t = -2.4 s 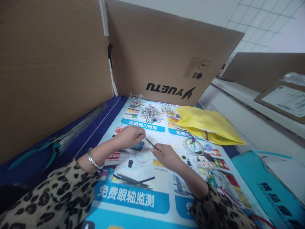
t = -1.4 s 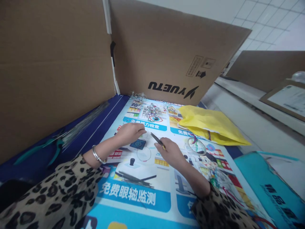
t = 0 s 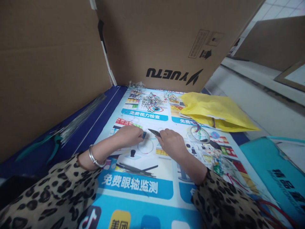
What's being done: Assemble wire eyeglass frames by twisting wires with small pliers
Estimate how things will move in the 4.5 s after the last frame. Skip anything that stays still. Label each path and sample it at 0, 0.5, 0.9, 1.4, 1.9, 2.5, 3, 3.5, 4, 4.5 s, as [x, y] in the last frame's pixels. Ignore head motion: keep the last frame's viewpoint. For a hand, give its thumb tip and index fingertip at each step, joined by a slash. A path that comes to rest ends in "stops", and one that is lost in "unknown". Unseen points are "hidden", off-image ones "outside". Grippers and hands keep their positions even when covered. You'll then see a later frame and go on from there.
small pliers with yellow handles: [157, 134] [157, 134] [157, 134] [158, 134] [160, 132] [162, 129] [161, 129] [161, 129] [160, 130] [159, 132]
thin wire eyeglass frame: [145, 142] [146, 142] [146, 142] [146, 140] [148, 136] [149, 132] [149, 131] [151, 131] [150, 132] [149, 132]
small dark blue square block: [143, 135] [144, 135] [144, 135] [143, 136] [143, 136] [142, 136] [140, 138] [140, 137] [140, 138] [139, 140]
left hand: [141, 139]/[138, 140] [141, 139]/[139, 142] [141, 137]/[139, 140] [141, 135]/[139, 137] [143, 135]/[144, 131] [150, 129]/[144, 133] [150, 126]/[150, 134] [149, 126]/[151, 129] [148, 127]/[150, 131] [149, 127]/[147, 131]
right hand: [157, 137]/[161, 136] [158, 137]/[162, 136] [158, 137]/[162, 136] [158, 137]/[162, 137] [159, 134]/[162, 135] [161, 131]/[164, 133] [161, 132]/[163, 133] [160, 132]/[163, 133] [159, 133]/[162, 134] [158, 135]/[161, 135]

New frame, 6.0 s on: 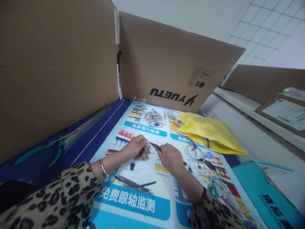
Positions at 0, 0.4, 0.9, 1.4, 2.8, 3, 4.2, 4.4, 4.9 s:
left hand: [149, 140]/[147, 144] [149, 142]/[146, 143] [151, 144]/[149, 145] [151, 146]/[149, 151] [148, 143]/[148, 146] [148, 143]/[149, 146] [147, 146]/[147, 149] stops

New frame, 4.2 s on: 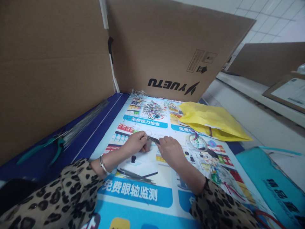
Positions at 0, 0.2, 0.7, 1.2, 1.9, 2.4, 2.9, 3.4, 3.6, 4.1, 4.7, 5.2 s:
right hand: [158, 144]/[160, 144] [159, 145]/[161, 144] [158, 145]/[160, 145] [157, 144]/[159, 145] [159, 143]/[162, 143] [159, 144]/[162, 143] [160, 144]/[163, 144] [159, 145]/[162, 144] [159, 144]/[162, 143] [158, 141]/[162, 143] [152, 147]/[156, 145] [155, 145]/[158, 143]

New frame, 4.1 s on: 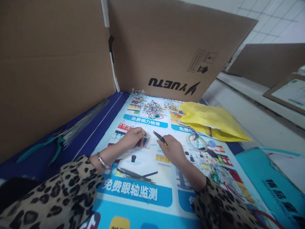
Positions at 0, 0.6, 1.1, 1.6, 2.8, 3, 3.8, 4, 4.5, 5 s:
thin wire eyeglass frame: [147, 137] [147, 138] [149, 139] [153, 140] [152, 140] [152, 140] [153, 142] [152, 142] [152, 143] [154, 143]
small dark blue square block: [141, 142] [143, 142] [143, 143] [140, 149] [139, 148] [139, 148] hidden hidden hidden hidden
left hand: [144, 135]/[146, 137] [146, 134]/[146, 137] [148, 134]/[147, 138] [151, 142]/[148, 145] [150, 139]/[151, 144] [150, 138]/[151, 143] [149, 134]/[150, 139] [148, 134]/[149, 138] [149, 134]/[150, 138] [154, 139]/[152, 141]
right hand: [159, 141]/[162, 143] [152, 146]/[156, 144] [155, 144]/[158, 143] [160, 140]/[158, 138] [159, 142]/[158, 143] [159, 142]/[158, 144] [157, 141]/[158, 142] [156, 142]/[157, 143] [155, 145]/[158, 144] [158, 145]/[158, 145]

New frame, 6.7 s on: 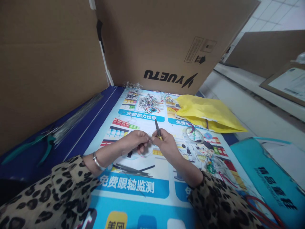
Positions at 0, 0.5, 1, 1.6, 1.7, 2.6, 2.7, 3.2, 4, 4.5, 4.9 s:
small pliers with yellow handles: [158, 130] [159, 130] [159, 130] [154, 134] [154, 134] [152, 134] [152, 134] [152, 134] [153, 135] stops
thin wire eyeglass frame: [151, 138] [150, 138] [150, 138] [145, 130] [145, 130] [144, 129] [144, 129] stops
left hand: [151, 138]/[149, 143] [152, 139]/[147, 144] [150, 140]/[147, 144] [145, 130]/[144, 133] [145, 130]/[144, 132] [145, 131]/[144, 132] [145, 131]/[144, 132] [145, 132]/[144, 133] [145, 131]/[145, 134] [145, 132]/[144, 135] [146, 132]/[143, 136]

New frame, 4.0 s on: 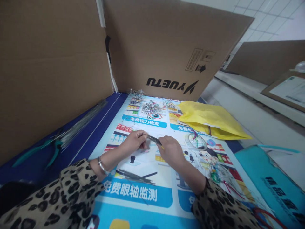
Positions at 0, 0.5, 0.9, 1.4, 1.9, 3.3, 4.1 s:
small pliers with yellow handles: [156, 141] [156, 141] [156, 142] [158, 142] [160, 141] [159, 142] [160, 146]
left hand: [148, 137]/[148, 139] [148, 138]/[147, 141] [148, 138]/[146, 142] [149, 135]/[148, 140] [143, 126]/[147, 131] [148, 134]/[149, 136] [145, 139]/[145, 140]
right hand: [159, 144]/[159, 143] [161, 144]/[160, 144] [159, 145]/[159, 144] [159, 145]/[160, 146] [160, 145]/[161, 147] [160, 146]/[161, 146] [164, 149]/[164, 150]

